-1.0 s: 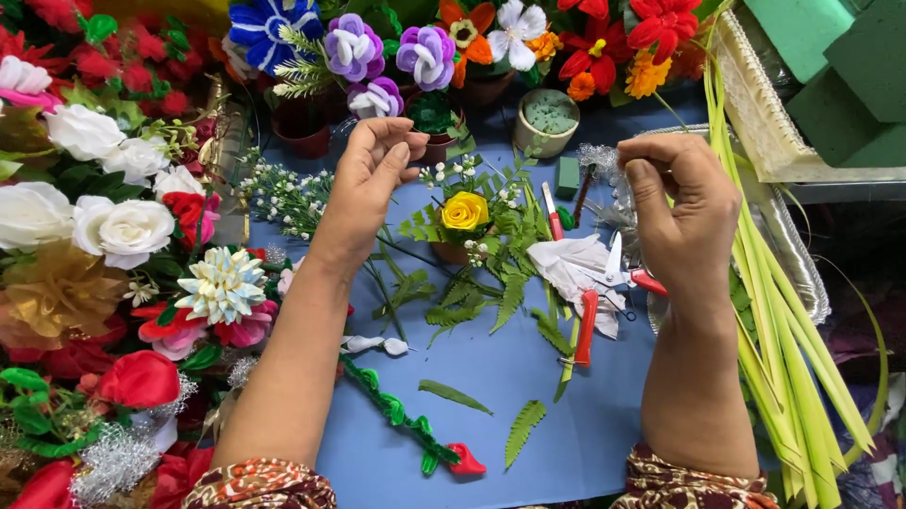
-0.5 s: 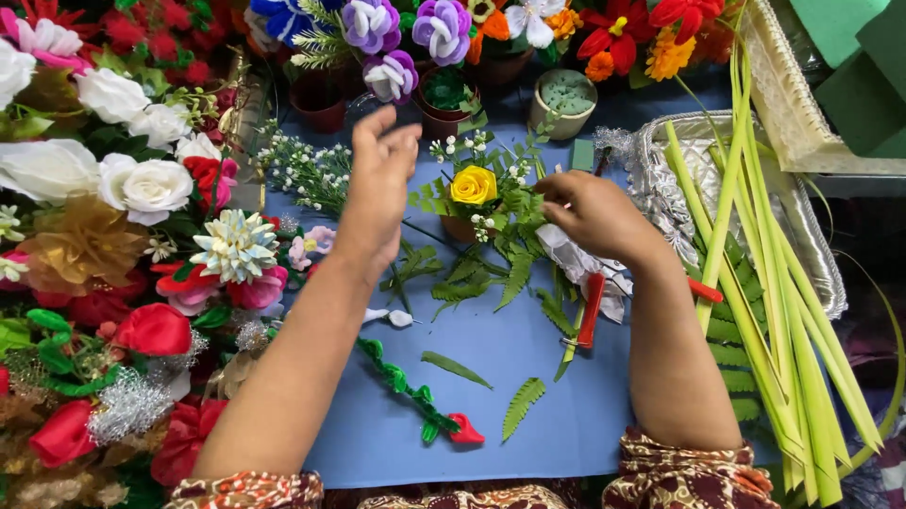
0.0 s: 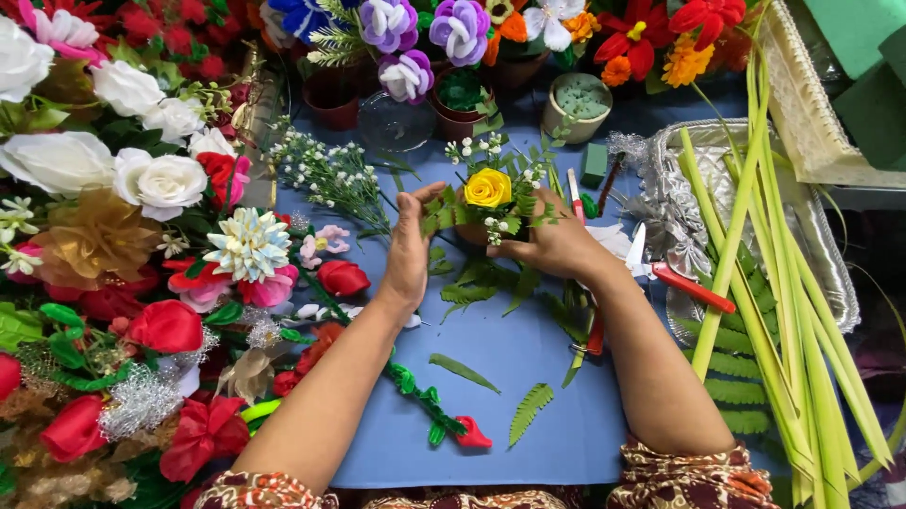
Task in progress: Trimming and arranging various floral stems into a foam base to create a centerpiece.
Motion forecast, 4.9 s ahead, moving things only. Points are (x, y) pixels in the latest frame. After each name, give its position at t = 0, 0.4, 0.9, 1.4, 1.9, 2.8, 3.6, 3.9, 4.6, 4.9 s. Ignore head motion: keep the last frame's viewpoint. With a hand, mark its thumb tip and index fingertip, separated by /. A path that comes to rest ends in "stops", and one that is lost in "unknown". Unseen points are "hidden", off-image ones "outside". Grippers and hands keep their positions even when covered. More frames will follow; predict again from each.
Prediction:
small brown pot with yellow rose and fern arrangement: (487, 204) (486, 204) (479, 222) (483, 241) (489, 245) (494, 247) (509, 232) stops
left hand: (401, 195)/(444, 179) (430, 211)/(439, 182) (496, 268)/(458, 186) (491, 275)/(457, 204) (490, 283)/(461, 208) (462, 283)/(458, 277) (488, 277)/(464, 205) stops
right hand: (497, 255)/(522, 211) (496, 246)/(517, 223) (494, 257)/(514, 235) (476, 284)/(496, 262) (483, 279)/(500, 241) (495, 281)/(507, 232) (515, 278)/(532, 268) (512, 280)/(531, 269) (512, 283)/(528, 261) (514, 283)/(527, 257)

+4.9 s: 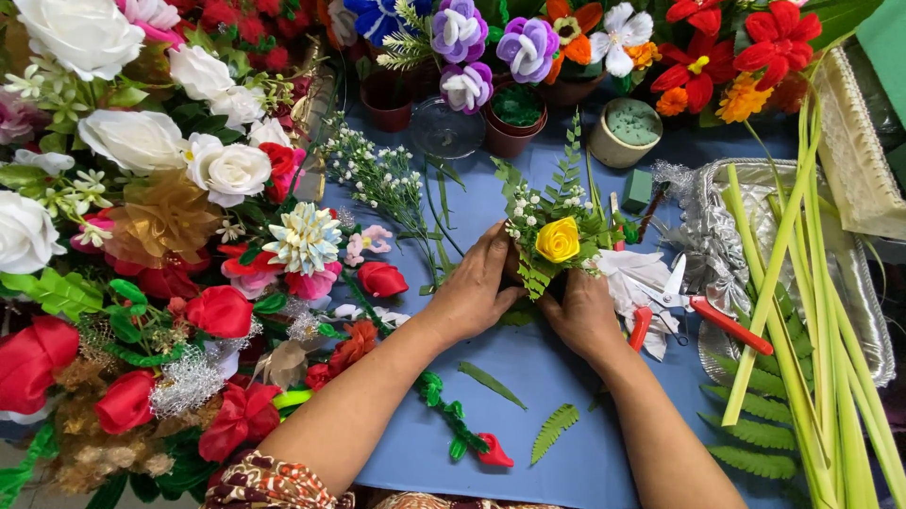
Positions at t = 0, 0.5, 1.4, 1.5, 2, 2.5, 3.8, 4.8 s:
small brown pot with yellow rose and fern arrangement: (551, 250) (551, 251) (550, 253) (550, 255) (553, 260) (562, 257) (575, 243) (574, 244)
left hand: (526, 288)/(512, 217) (523, 288)/(512, 214) (525, 281)/(505, 215) (524, 286)/(503, 219) (527, 290)/(508, 226) (541, 282)/(517, 219) (527, 293)/(524, 233) (526, 294)/(524, 228)
right hand: (545, 299)/(561, 274) (545, 296)/(559, 272) (539, 297)/(556, 281) (538, 294)/(558, 287) (537, 302)/(559, 305) (536, 296)/(562, 300) (532, 275)/(568, 259) (631, 177)/(666, 153)

